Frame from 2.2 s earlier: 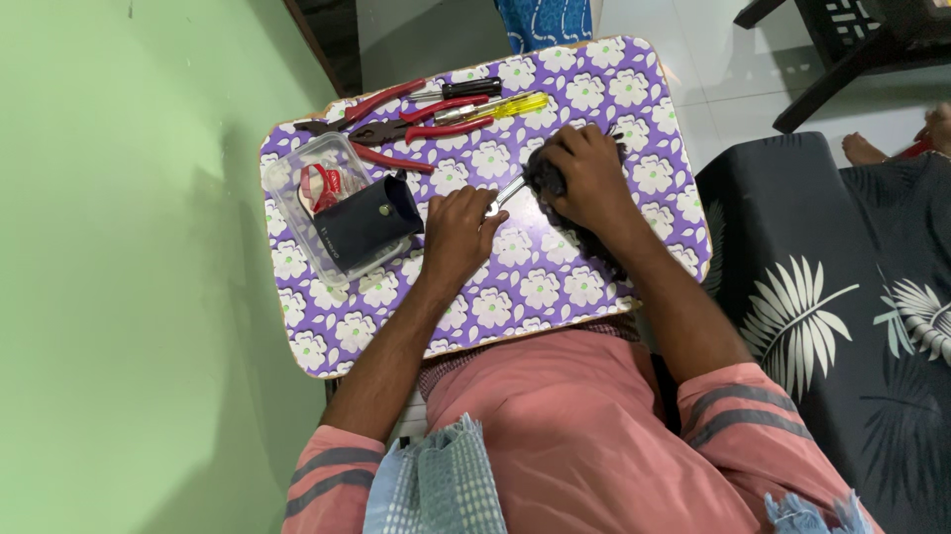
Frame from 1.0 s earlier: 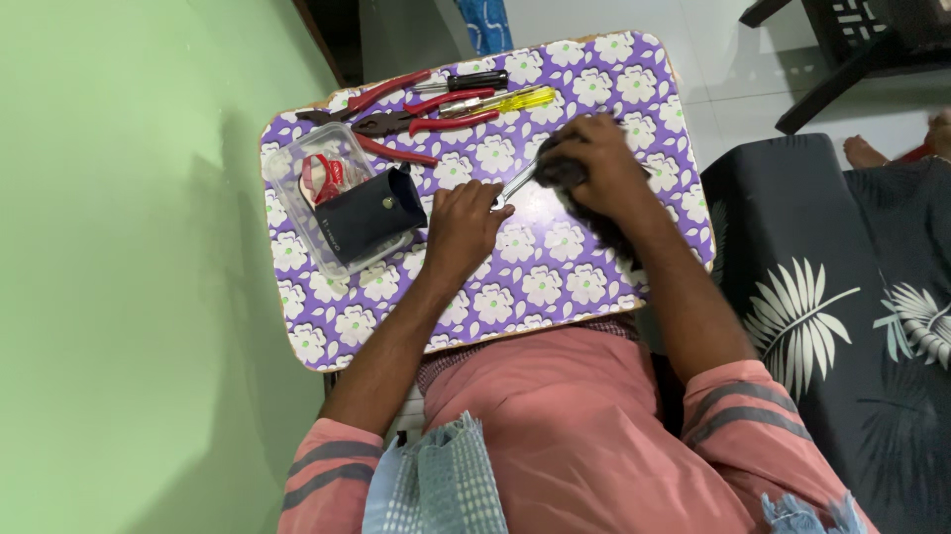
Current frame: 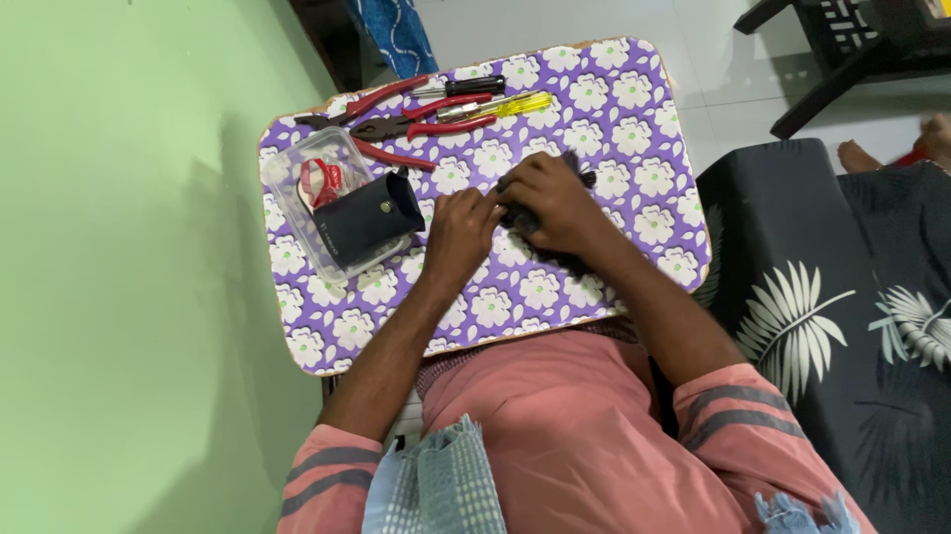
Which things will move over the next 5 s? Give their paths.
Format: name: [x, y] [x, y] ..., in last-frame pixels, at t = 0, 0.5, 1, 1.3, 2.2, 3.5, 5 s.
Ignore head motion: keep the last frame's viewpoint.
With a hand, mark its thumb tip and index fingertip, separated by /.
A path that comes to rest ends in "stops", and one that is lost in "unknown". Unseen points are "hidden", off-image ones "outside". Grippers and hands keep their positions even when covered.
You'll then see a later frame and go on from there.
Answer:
black tasseled cloth: [532, 223] [547, 210] [568, 193] [542, 213] [573, 183] [560, 190] [544, 208]
small silver wrench: [507, 191] [504, 194] [517, 175] [519, 177] [523, 181] [519, 181] [507, 193]
right hand: [520, 217]/[505, 195] [537, 212]/[520, 180] [552, 185]/[538, 151] [525, 208]/[512, 176] [568, 167]/[556, 143] [563, 170]/[548, 127] [550, 197]/[535, 173]

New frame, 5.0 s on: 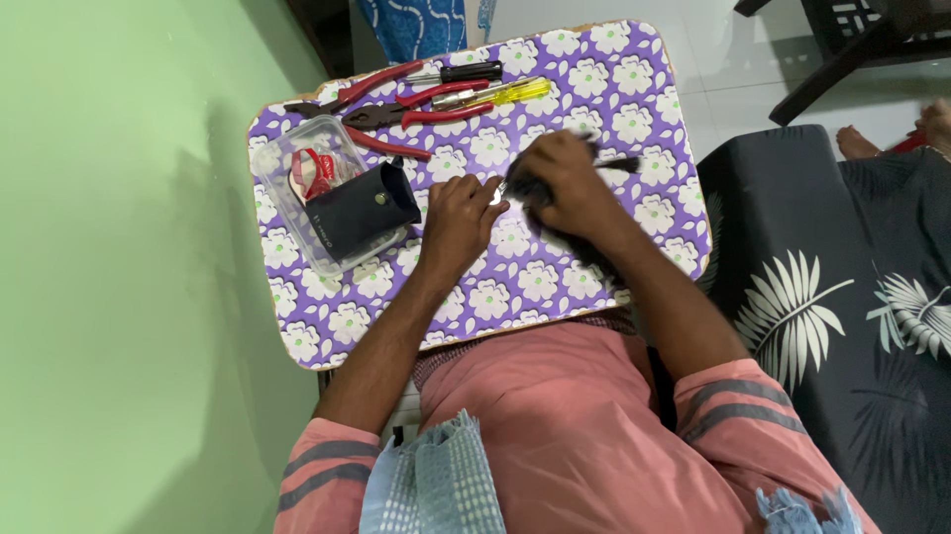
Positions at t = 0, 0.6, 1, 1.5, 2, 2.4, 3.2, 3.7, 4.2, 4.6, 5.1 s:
black tasseled cloth: [541, 202] [568, 191] [570, 191] [561, 194] [558, 193] [567, 188] [554, 199] [570, 186] [572, 182] [577, 187] [575, 196]
small silver wrench: [504, 187] [516, 175] [516, 172] [514, 171] [511, 173] [516, 174] [506, 192] [519, 180] stops
right hand: [547, 191]/[531, 166] [561, 178]/[547, 163] [562, 176]/[551, 159] [560, 169]/[550, 151] [556, 171]/[549, 151] [562, 167]/[557, 147] [541, 212]/[519, 172] [559, 183]/[539, 161] [564, 168]/[566, 122] [569, 174]/[564, 145] [568, 181]/[565, 154]

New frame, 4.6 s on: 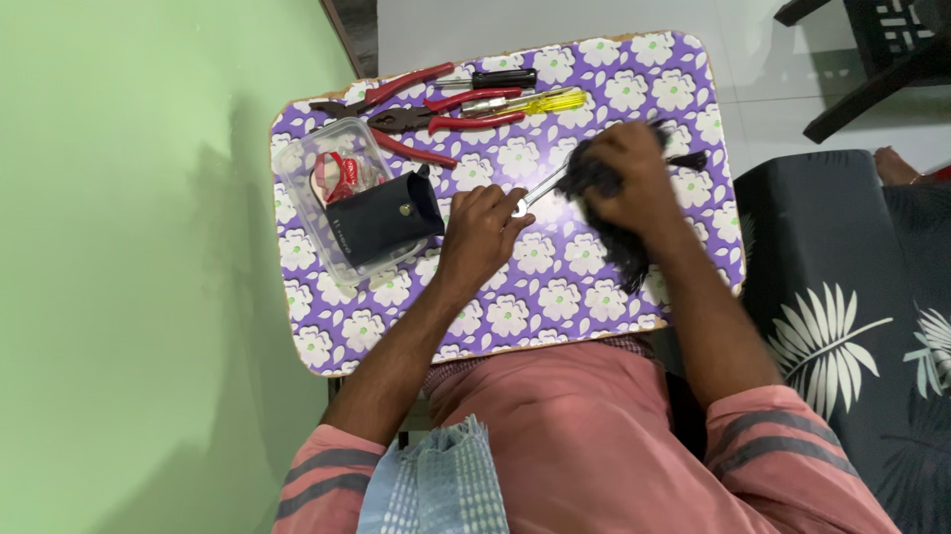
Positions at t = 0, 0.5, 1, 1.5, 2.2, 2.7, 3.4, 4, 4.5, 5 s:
black tasseled cloth: [600, 196] [599, 205] [596, 208] [573, 219] [596, 208] [577, 216] [583, 216] [582, 216] [574, 224] [583, 211]
small silver wrench: [544, 185] [543, 192] [540, 196] [526, 211] [539, 199] [531, 207] [533, 198] [532, 199] [522, 203] [532, 195]
right hand: [593, 182]/[590, 153] [592, 190]/[591, 162] [584, 193]/[580, 166] [563, 216]/[553, 178] [581, 200]/[573, 161] [577, 202]/[563, 176] [584, 193]/[571, 158] [578, 189]/[569, 165] [569, 220]/[547, 190] [576, 194]/[573, 154]

